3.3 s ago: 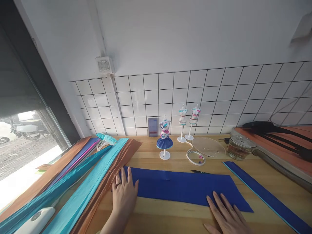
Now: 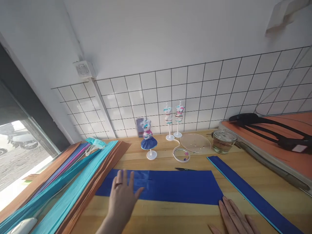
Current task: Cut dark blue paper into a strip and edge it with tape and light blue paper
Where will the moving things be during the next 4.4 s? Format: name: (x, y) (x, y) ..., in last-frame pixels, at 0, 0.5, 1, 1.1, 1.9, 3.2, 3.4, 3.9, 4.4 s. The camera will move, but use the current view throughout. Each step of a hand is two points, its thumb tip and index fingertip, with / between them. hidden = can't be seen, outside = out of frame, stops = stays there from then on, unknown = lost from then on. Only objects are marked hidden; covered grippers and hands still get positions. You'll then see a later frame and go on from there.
black and yellow thread snips: (183, 169) (183, 169) (183, 169) (183, 169) (183, 169) (188, 174) (187, 175) (190, 172) (191, 167)
left hand: (140, 188)/(133, 172) (161, 191)/(158, 173) unknown

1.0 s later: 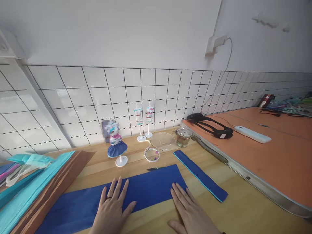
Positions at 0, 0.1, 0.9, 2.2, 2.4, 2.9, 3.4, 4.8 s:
black and yellow thread snips: (155, 169) (155, 169) (155, 169) (158, 174) (158, 175) (160, 171) (161, 166) (163, 176)
right hand: (171, 223)/(169, 191) (176, 221)/(176, 191) (155, 171)/(154, 166) (158, 181)/(156, 172) (160, 177)/(160, 178) (161, 172)/(162, 176) (162, 167)/(164, 171) (169, 179)/(158, 170)

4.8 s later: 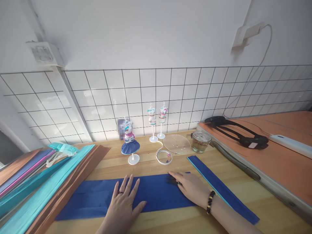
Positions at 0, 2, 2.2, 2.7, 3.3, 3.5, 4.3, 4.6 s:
wide dark blue paper sheet: (134, 194) (112, 207) (113, 209) (102, 212) (105, 204) (105, 205) (107, 203) (109, 203)
black and yellow thread snips: (175, 181) (176, 182) (177, 180) (181, 179) (180, 178) (181, 178) (186, 181) (188, 187)
left hand: (143, 202)/(140, 180) (59, 199)/(54, 202) (76, 189)/(78, 186) (163, 197)/(158, 187) (150, 176)/(147, 178) (158, 180)/(155, 179) (160, 187)/(160, 188) (160, 186)/(160, 189)
right hand: (181, 185)/(169, 174) (173, 185)/(170, 182) (174, 182)/(171, 180) (178, 182)/(178, 180) (178, 180)/(179, 182) (180, 179)/(179, 180) (185, 184)/(181, 182) (189, 190)/(182, 184)

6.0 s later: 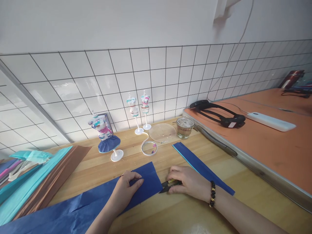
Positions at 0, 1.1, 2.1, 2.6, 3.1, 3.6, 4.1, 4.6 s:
black and yellow thread snips: (170, 185) (168, 188) (167, 187) (166, 189) stops
right hand: (168, 193)/(168, 183) (167, 197)/(166, 186) (166, 196)/(167, 187) (164, 196)/(165, 188) (164, 197)/(165, 189) (164, 196)/(166, 190) (162, 198)/(163, 190) (161, 198)/(163, 191)

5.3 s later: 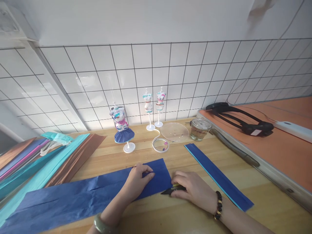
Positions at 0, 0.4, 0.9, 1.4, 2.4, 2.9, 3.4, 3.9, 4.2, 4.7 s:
wide dark blue paper sheet: (99, 192) (99, 193) (99, 194) (99, 194) (95, 196) stops
black and yellow thread snips: (172, 189) (172, 190) (170, 191) (170, 190) (172, 188) (168, 191) stops
right hand: (170, 194)/(171, 187) (170, 195)/(172, 189) (168, 196)/(170, 188) (168, 195)/(170, 188) (172, 193)/(173, 188) (167, 196)/(168, 191) stops

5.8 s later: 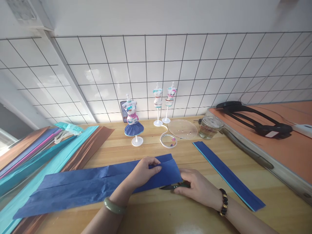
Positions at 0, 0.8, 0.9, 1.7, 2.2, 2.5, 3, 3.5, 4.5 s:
wide dark blue paper sheet: (108, 184) (108, 184) (108, 184) (108, 184) (107, 184) (107, 184) (107, 184) (106, 184) (99, 185)
black and yellow thread snips: (174, 187) (173, 186) (173, 186) (170, 187) (170, 187) (168, 187) (168, 187) (168, 190) (163, 189)
left hand: (162, 167)/(162, 169) (161, 167)/(162, 169) (161, 167)/(162, 169) (161, 167)/(162, 169) (161, 167)/(162, 169) (161, 167)/(162, 169) (161, 168)/(162, 169) (159, 170)/(162, 160) (143, 183)/(150, 178)

